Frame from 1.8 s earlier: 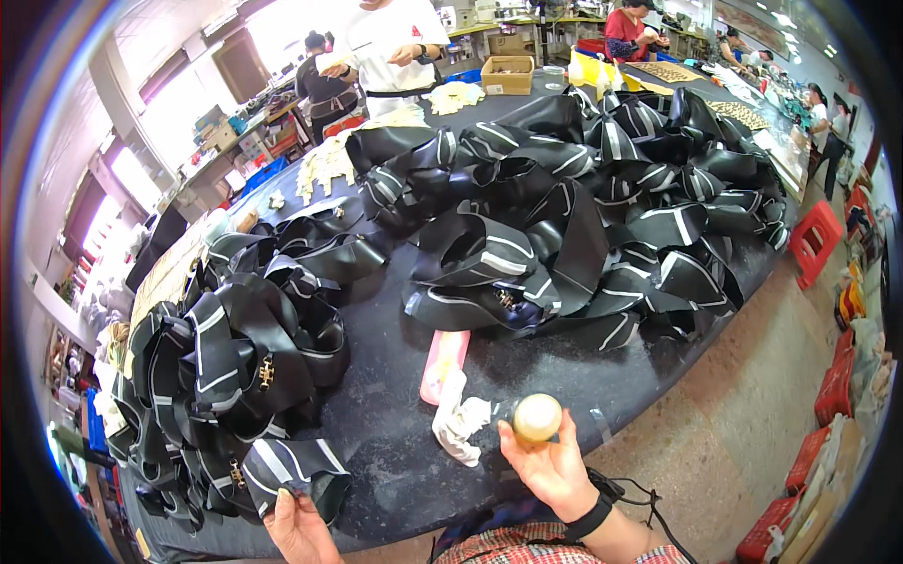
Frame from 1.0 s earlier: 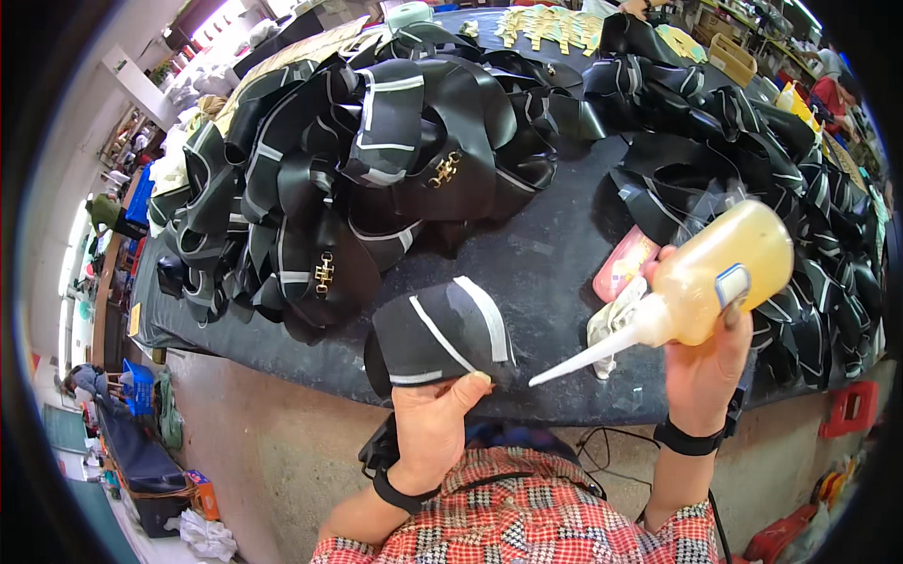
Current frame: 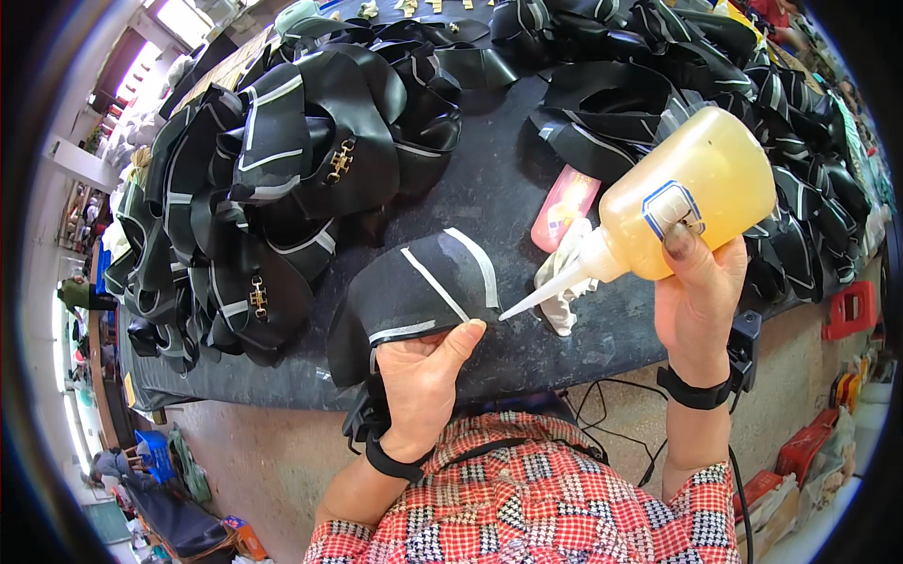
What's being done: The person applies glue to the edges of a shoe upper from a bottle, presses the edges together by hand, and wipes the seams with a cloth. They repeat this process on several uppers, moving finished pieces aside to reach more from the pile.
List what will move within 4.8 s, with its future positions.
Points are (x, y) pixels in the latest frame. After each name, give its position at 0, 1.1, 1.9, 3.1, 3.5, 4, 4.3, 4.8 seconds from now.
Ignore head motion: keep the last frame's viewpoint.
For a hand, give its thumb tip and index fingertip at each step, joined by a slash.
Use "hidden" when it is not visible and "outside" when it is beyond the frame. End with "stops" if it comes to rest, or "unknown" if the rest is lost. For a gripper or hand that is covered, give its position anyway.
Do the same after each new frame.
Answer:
glue squeeze bottle: (680, 200) (672, 221) (658, 209) (666, 208) (643, 216) (630, 248) (655, 301) (644, 327)
black shoe upper with white tape: (416, 296) (420, 293) (427, 288) (423, 286) (422, 284) (429, 281) (376, 228) (558, 45)
left hand: (476, 328)/(462, 300) (478, 323)/(471, 303) (476, 313)/(470, 295) (472, 312)/(465, 292) (471, 311)/(466, 294) (465, 304)/(460, 288) (356, 260)/(364, 212) (518, 8)/(518, 7)
right hand: (675, 236)/(679, 180) (663, 267)/(669, 198) (652, 244)/(656, 191) (672, 225)/(658, 186) (643, 238)/(639, 190) (627, 279)/(621, 220) (684, 308)/(640, 293) (651, 323)/(632, 316)

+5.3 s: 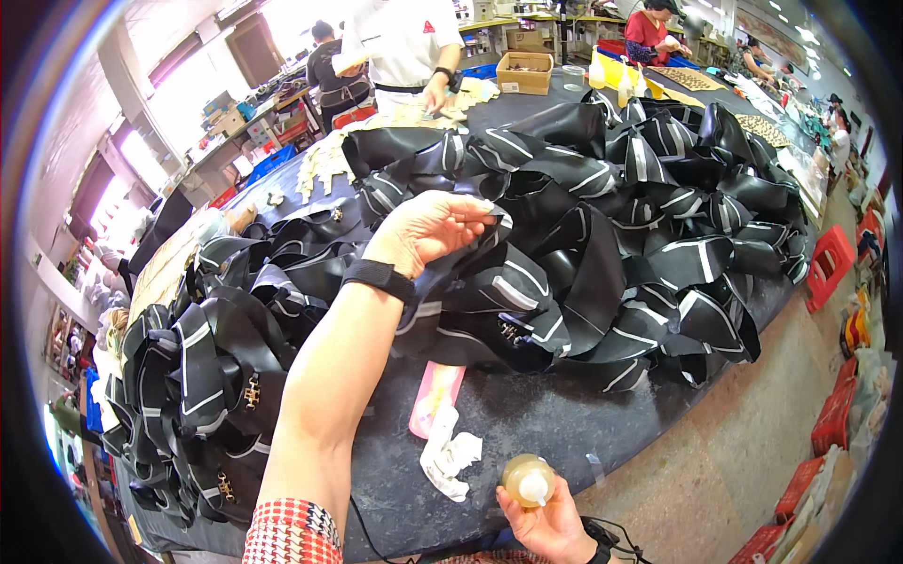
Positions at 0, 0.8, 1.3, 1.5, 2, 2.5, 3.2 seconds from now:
glue squeeze bottle: (529, 481) (527, 483) (526, 480) (526, 480) (527, 480) (527, 469) (475, 486)
black shoe upper with white tape: (463, 268) (483, 256) (445, 221) (403, 204) (462, 233) (440, 249) (440, 249)
left hand: (482, 205)/(484, 207) (484, 239)/(484, 192) (439, 233)/(433, 200) (397, 190)/(388, 152) (469, 237)/(468, 201) (379, 547)/(389, 544) (220, 431)/(216, 408)
right hand: (549, 475)/(527, 471) (547, 477)/(525, 472) (552, 475)/(527, 471) (550, 477)/(526, 470) (548, 478)/(525, 473) (566, 458)/(529, 454) (272, 374)/(299, 346)

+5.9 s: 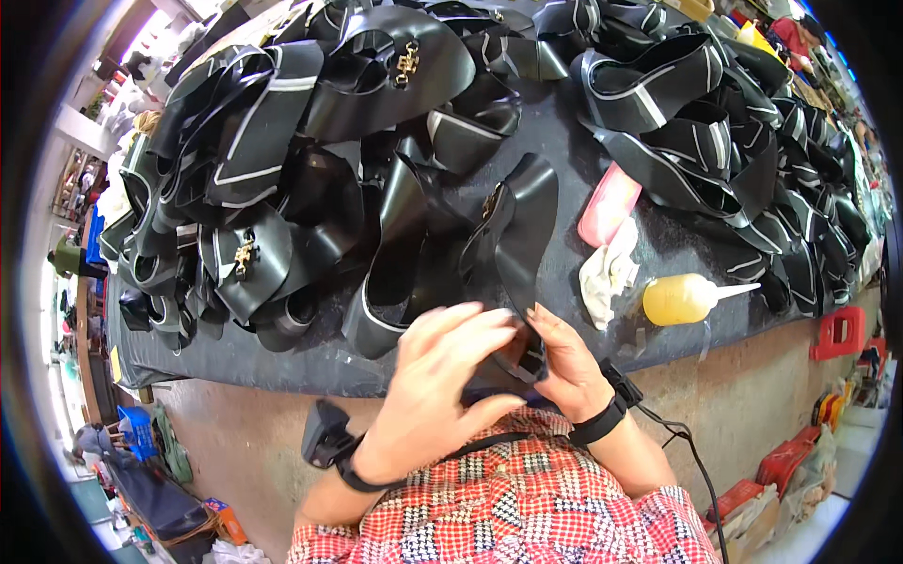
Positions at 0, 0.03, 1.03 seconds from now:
black upper with gold buckle: (511, 247) (510, 249) (516, 313)
left hand: (504, 397)/(497, 340) (520, 398)/(520, 332) (468, 366)/(468, 354)
right hand: (538, 314)/(525, 304) (537, 313)/(524, 303) (493, 344)/(491, 347)

